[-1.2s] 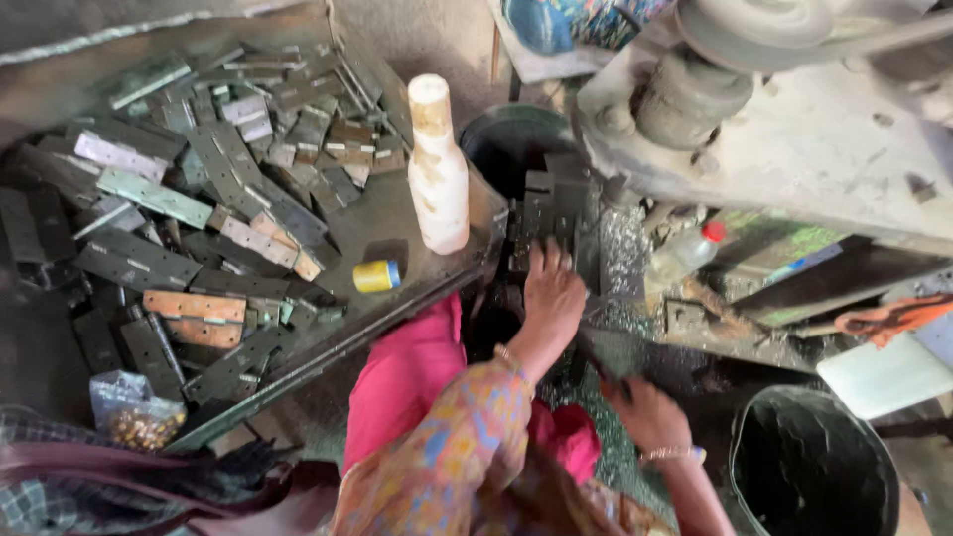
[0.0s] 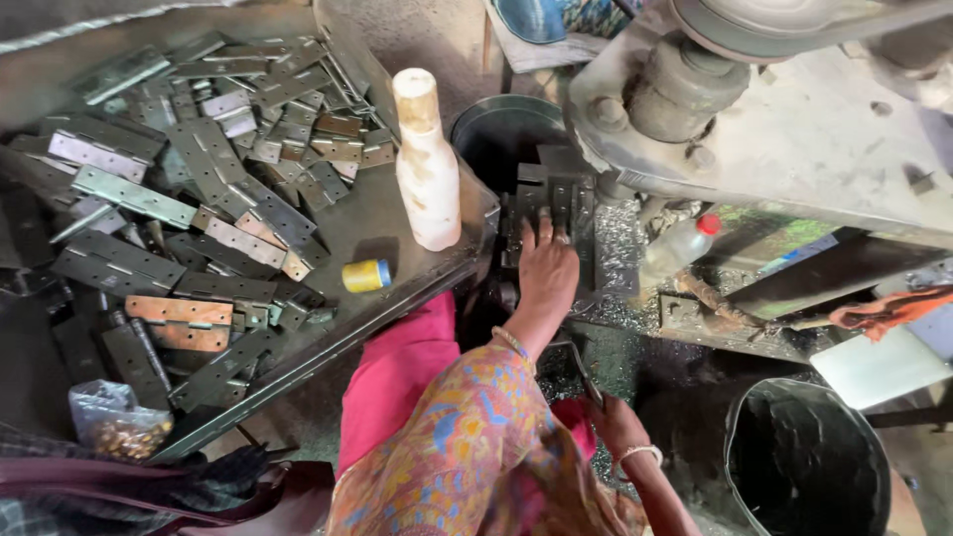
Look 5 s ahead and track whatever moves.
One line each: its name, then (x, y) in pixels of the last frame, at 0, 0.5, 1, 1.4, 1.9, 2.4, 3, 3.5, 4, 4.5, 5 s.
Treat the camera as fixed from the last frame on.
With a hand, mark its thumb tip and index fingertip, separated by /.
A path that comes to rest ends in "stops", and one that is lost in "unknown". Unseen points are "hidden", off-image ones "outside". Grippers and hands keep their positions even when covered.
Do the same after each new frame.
metal machine lever: (585, 380) (585, 379) (598, 342) (592, 334) (596, 337) (596, 343) (596, 348) (603, 350) (589, 383) (589, 379) (591, 370)
small yellow and blue cylinder: (365, 275) (365, 275) (365, 275) (365, 275) (365, 275) (408, 275) (413, 268) stops
dark steel hinge: (554, 213) (549, 195) (574, 202) (574, 202) (574, 202) (574, 202) (574, 202) (574, 202) hidden hidden hidden
dark steel hinge: hidden hidden (310, 272) (337, 270) (358, 279) (365, 285) (361, 284) (569, 261) (555, 237) (560, 225) (561, 213)
left hand: (565, 262)/(561, 253) (566, 227)/(560, 208) (327, 236)/(260, 187) (342, 245)/(292, 209) (355, 249)/(320, 222) (366, 250)/(320, 237) (364, 273)/(362, 269) (588, 330)/(589, 280) (577, 289)/(572, 259) (572, 281)/(561, 269) (567, 261)/(559, 253)
right hand: (581, 400)/(593, 409) (586, 405)/(594, 407) (643, 351)/(656, 346) (632, 342)/(648, 338) (630, 341)/(644, 332) (626, 345)/(640, 338) (621, 347)/(632, 342) (620, 358)/(630, 353) (588, 410)/(599, 400) (591, 409)/(600, 411) (606, 407)/(604, 416)

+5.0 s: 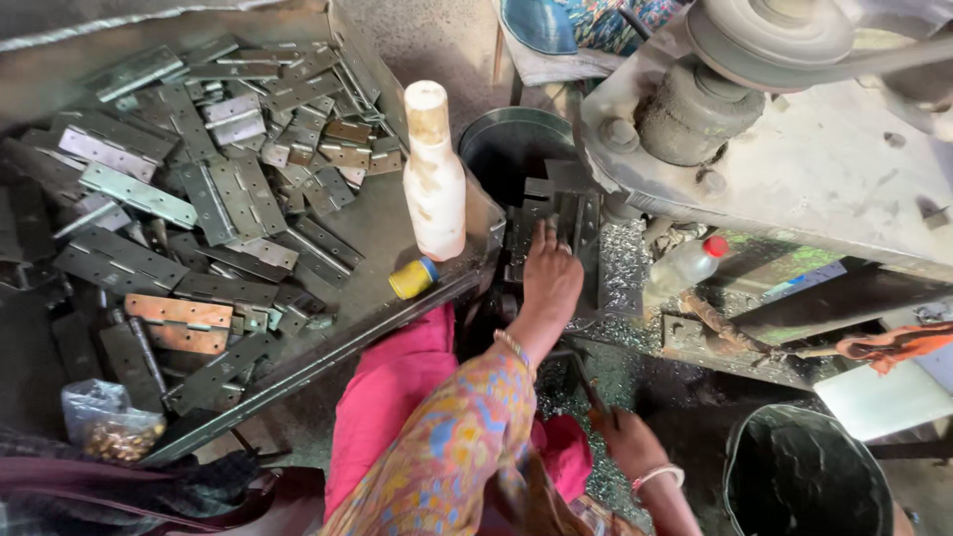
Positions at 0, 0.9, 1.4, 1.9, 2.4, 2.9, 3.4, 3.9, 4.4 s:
metal machine lever: (585, 380) (606, 375) (602, 350) (583, 372) (592, 368) (591, 378) (587, 383) (584, 384) (600, 348)
dark steel hinge: (560, 223) (568, 273) (550, 269) (555, 240) (561, 226) (561, 218) (559, 209) (560, 205) (586, 214)
left hand: (565, 271)/(557, 263) (598, 303)/(617, 282) (557, 330)/(554, 320) (565, 306)/(559, 297) (564, 284)/(563, 265) (574, 249)/(570, 240) (566, 253)/(563, 242) (574, 256)/(570, 235) (375, 236)/(330, 229)
right hand: (600, 417)/(597, 426) (626, 355)/(652, 338) (621, 353)/(643, 344) (601, 405)/(610, 412) (604, 411)/(616, 426) (597, 405)/(618, 420) (582, 410)/(596, 418) (587, 418)/(595, 419) (639, 355)/(657, 349)

